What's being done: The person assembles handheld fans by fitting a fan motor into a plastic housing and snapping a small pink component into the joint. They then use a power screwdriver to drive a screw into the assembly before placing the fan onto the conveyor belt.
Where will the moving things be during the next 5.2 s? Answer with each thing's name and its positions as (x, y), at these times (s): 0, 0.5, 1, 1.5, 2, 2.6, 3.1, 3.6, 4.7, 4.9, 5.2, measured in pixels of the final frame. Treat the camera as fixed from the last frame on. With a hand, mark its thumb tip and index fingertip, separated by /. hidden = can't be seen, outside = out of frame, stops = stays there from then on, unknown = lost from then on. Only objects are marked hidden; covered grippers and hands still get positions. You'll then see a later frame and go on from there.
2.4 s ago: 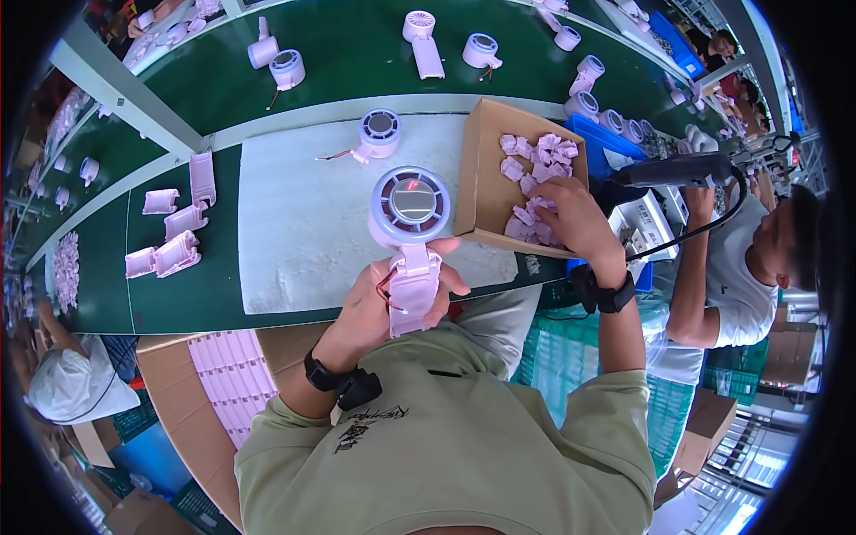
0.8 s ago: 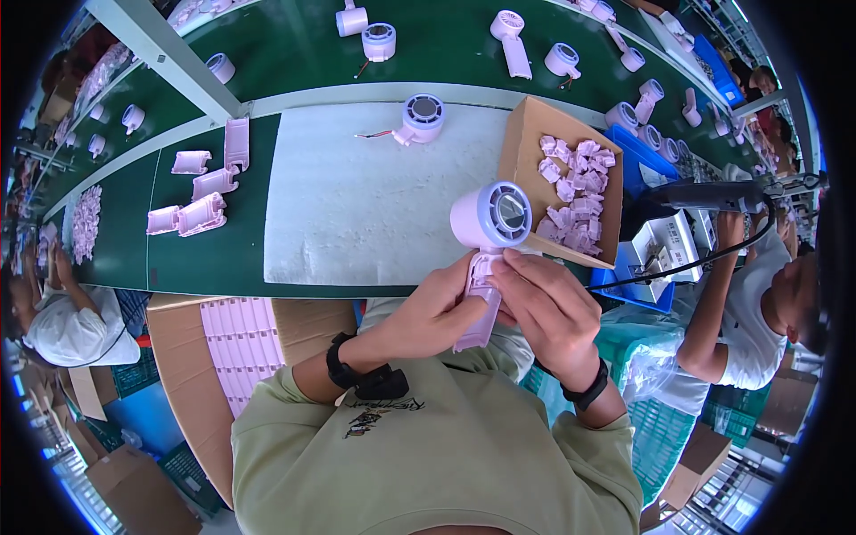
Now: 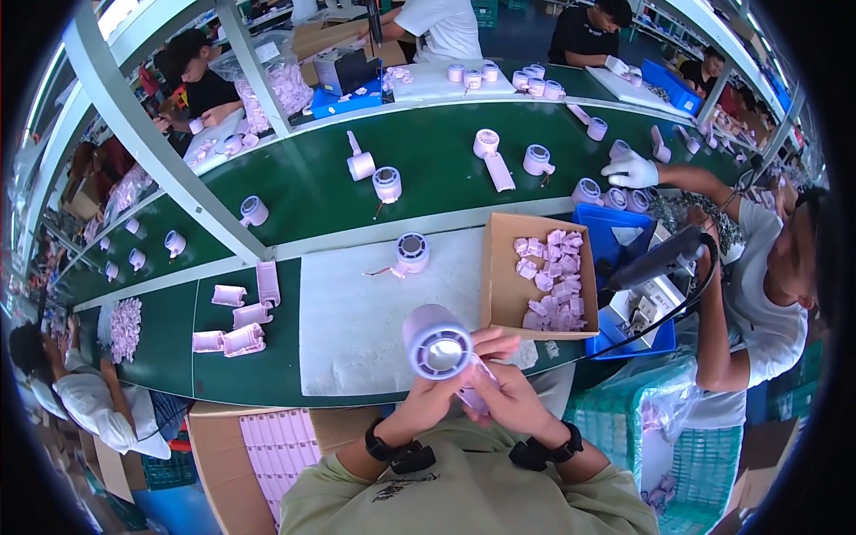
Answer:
lilac handheld fan with open pink handle: (445, 356) (456, 348) (487, 356) (499, 344) (489, 347) (493, 348) (497, 350) (519, 334) (518, 337) (516, 334) (495, 291)
small pink joint clip: (458, 367) (450, 372) (470, 385) (488, 379) (481, 384) (483, 384) (486, 387) (521, 367) (518, 374) (518, 371) hidden
black power screwdriver: (658, 259) (670, 236) (714, 336) (705, 351) (709, 317) (724, 340) (707, 308) (651, 376) (607, 376) (608, 373) (665, 360)
left hand: (465, 361)/(488, 343) (455, 351)/(471, 358) (479, 369)/(493, 375) (501, 360)/(513, 369) (495, 358)/(507, 366) (496, 364)/(506, 371) (500, 366)/(510, 374) (531, 339)/(546, 352) (530, 343)/(540, 354) (529, 343)/(539, 353) (507, 292)/(511, 294)
right hand: (471, 378)/(462, 383) (632, 236)/(676, 230) (701, 306)/(714, 301) (686, 319)/(707, 307) (686, 292)/(705, 285) (704, 305)/(725, 297) (685, 286)/(701, 280) (698, 366)/(674, 380) (620, 365)/(642, 344) (622, 363)/(644, 341) (686, 343)/(695, 323)

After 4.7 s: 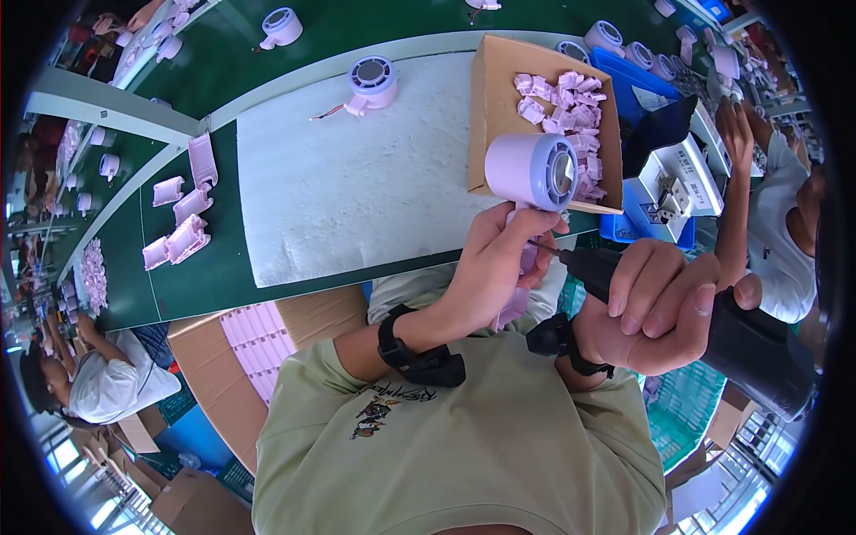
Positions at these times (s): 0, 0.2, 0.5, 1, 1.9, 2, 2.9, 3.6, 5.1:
lilac handheld fan with open pink handle: (530, 201) (528, 198) (492, 139) outside outside stops
black power screwdriver: (695, 321) (695, 314) (747, 298) (722, 125) stops
round lilac fan motor with wires: (483, 3) (483, 3) (483, 3) (483, 3) outside outside (377, 179) (410, 193) (460, 149)
pink plastic handle housing: (187, 238) (187, 238) (187, 238) (187, 238) (214, 211) (219, 209) (356, 312) (388, 282) (487, 239)
small pink joint clip: hidden hidden hidden hidden hidden hidden hidden (535, 110) (485, 198)
pink plastic handle housing: hidden hidden hidden hidden (223, 213) (228, 211) (257, 183) stops
left hand: (548, 213)/(558, 228) (546, 212)/(556, 227) (519, 134)/(519, 139) (400, 2)/(384, 4) (227, 232)/(210, 206) (233, 231)/(215, 205) (368, 295)/(388, 276) (378, 260)/(443, 245) (485, 229)/(499, 176)
right hand: (701, 297)/(738, 279) (703, 294)/(741, 274) (758, 283)/(771, 261) (672, 245)/(709, 255) outside outside (402, 219)/(379, 157) (537, 124)/(533, 100) (509, 216)/(513, 189)

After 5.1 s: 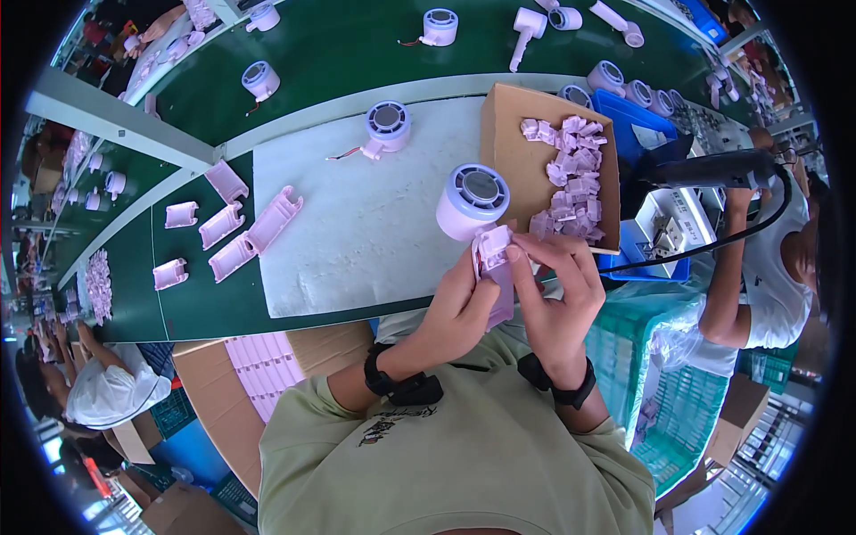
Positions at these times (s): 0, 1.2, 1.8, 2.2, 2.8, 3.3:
black power screwdriver: (712, 170) (712, 170) (712, 170) (721, 179) (744, 278) (714, 361)
round lilac fan motor with wires: (472, 201) (436, 245) (418, 215) (419, 209) (506, 242) (552, 230)
pink plastic handle housing: (495, 284) (508, 295) (494, 262) (463, 307) (487, 334) (528, 330)
small pink joint clip: (494, 246) (491, 272) (475, 242) (450, 277) (491, 306) (539, 297)
left hand: (492, 275)/(507, 226) (484, 282)/(507, 226) (468, 220)/(509, 204) (446, 243)/(476, 235) (511, 276)/(513, 293) (565, 268)/(562, 286)
right hand: (515, 262)/(520, 239) (494, 281)/(464, 285) (467, 291)/(484, 257) (672, 146)/(707, 162) (727, 242)/(725, 247) (727, 348)/(745, 333)

